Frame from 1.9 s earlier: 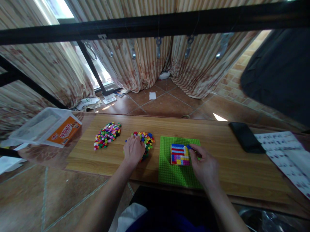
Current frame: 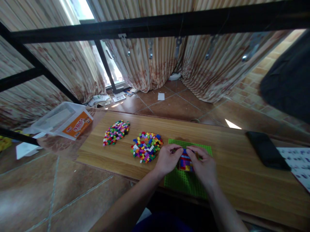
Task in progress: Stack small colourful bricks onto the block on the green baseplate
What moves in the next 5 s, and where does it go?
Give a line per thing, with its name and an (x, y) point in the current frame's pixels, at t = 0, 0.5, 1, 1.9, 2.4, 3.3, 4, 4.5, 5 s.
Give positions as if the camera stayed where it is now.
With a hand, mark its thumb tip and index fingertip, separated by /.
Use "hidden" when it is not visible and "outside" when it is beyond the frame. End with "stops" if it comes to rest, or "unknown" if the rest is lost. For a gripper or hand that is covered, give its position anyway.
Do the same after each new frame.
small blue brick: hidden hidden hidden hidden (190, 170) (191, 152) stops
left hand: (183, 150)/(185, 151) (183, 150)/(185, 151) (146, 142)/(150, 142) (159, 149)/(161, 148) (189, 172)/(192, 171) (188, 151)/(190, 146) (189, 151)/(193, 151) (189, 151)/(193, 152) (161, 154)/(163, 151)
right hand: (188, 150)/(187, 149) (187, 150)/(186, 148) (208, 156)/(205, 154) (203, 164)/(199, 161) (195, 173)/(191, 168) (195, 155)/(193, 151) stops

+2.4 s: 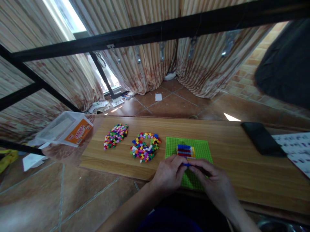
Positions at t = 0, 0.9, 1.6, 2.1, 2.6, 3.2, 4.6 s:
small blue brick: (186, 164) (188, 148) stops
left hand: (185, 166)/(188, 165) (184, 147)/(186, 142) (185, 146)/(189, 147) (185, 147)/(189, 147) (158, 152)/(160, 149) (135, 164)/(135, 152) (183, 168)/(181, 170)
right hand: (191, 167)/(187, 162) (190, 150)/(189, 146) stops

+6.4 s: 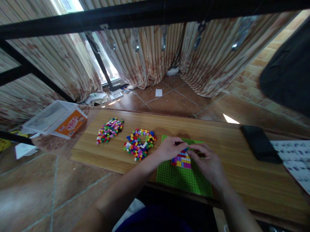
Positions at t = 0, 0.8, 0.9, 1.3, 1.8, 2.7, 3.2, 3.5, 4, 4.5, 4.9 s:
small green brick: hidden hidden hidden hidden hidden hidden (151, 159) (156, 163) (183, 168) (189, 149) (190, 149)
left hand: (186, 145)/(186, 150) (187, 146)/(189, 149) (187, 147)/(189, 149) (187, 145)/(188, 149) (160, 151)/(162, 150) (140, 162)/(142, 164) (146, 164)/(150, 157) (156, 165)/(158, 163) (176, 165)/(177, 166) (183, 142)/(185, 146) (190, 147)/(189, 150)
right hand: (188, 151)/(187, 149) (188, 150)/(186, 148) (188, 151)/(186, 148) (192, 152)/(192, 148) (181, 177)/(179, 171) (149, 151)/(145, 148) (152, 159)/(153, 156) (158, 166)/(158, 162) (185, 172)/(183, 165) (191, 151)/(188, 148) (191, 151)/(187, 149)

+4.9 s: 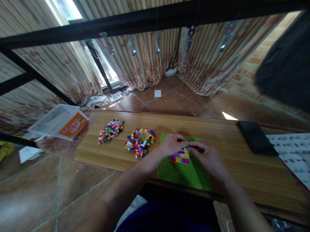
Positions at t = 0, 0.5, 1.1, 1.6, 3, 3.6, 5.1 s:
long white brick: (142, 145) (142, 145) (142, 145) (142, 145) (145, 147) (143, 147) (177, 169)
small white brick: (128, 146) (128, 146) (128, 146) (128, 146) (127, 146) (130, 145) (161, 166)
left hand: (188, 143)/(187, 146) (189, 143)/(188, 146) (159, 144)/(162, 148) (141, 160)/(143, 159) (128, 149)/(129, 144) (129, 147)/(131, 146) (177, 163)/(176, 170)
right hand: (189, 147)/(185, 145) (187, 148)/(185, 145) (189, 143)/(187, 143) (184, 143)/(184, 140) (147, 149)/(144, 145) (144, 146)/(144, 147) (180, 172)/(177, 169)

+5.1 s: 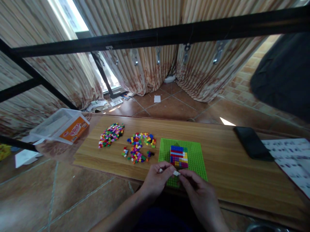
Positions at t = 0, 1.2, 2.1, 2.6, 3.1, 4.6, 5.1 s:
long white brick: (176, 173) (187, 156) (186, 156) (186, 156) (183, 155) stops
small white brick: (161, 170) (176, 167) (177, 171) (176, 172) (173, 173) (171, 175) (173, 176)
left hand: (176, 166)/(175, 175) (186, 168)/(192, 158) (186, 172)/(190, 160) (185, 173)/(189, 160) (182, 172)/(185, 159) (178, 172)/(179, 156) (178, 173)/(178, 156)
right hand: (180, 176)/(177, 174) (185, 159)/(187, 156) (185, 153)/(187, 153) stops

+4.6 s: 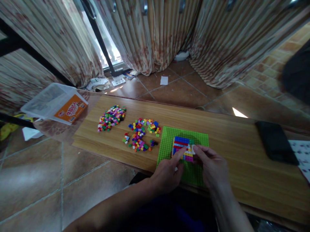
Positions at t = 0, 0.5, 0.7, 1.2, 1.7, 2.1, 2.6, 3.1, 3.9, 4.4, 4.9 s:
long white brick: (193, 150) (192, 150) (191, 150) (190, 149) (189, 148) (203, 151) (184, 144) (177, 144) stops
small white brick: (176, 169) (178, 171) (177, 171) (177, 170) (176, 170) (176, 170) (157, 149) (164, 145) (165, 143) (165, 142) (161, 140)
left hand: (183, 167)/(186, 149) (183, 167)/(185, 149) (183, 168)/(185, 148) (181, 167)/(185, 148) (181, 167)/(185, 148) (181, 166)/(185, 149) (166, 146)/(169, 142) (174, 143)/(175, 139) (175, 140)/(177, 138) (176, 139)/(179, 138) (172, 135)/(173, 135)
right hand: (193, 147)/(194, 148) (192, 147)/(194, 148) (191, 146)/(193, 148) (191, 146)/(192, 147) (192, 145)/(192, 149) (203, 148)/(199, 151) (188, 147)/(184, 143) (181, 146)/(180, 142) (185, 143)/(187, 138) (184, 143)/(185, 137) (190, 142)/(191, 136)

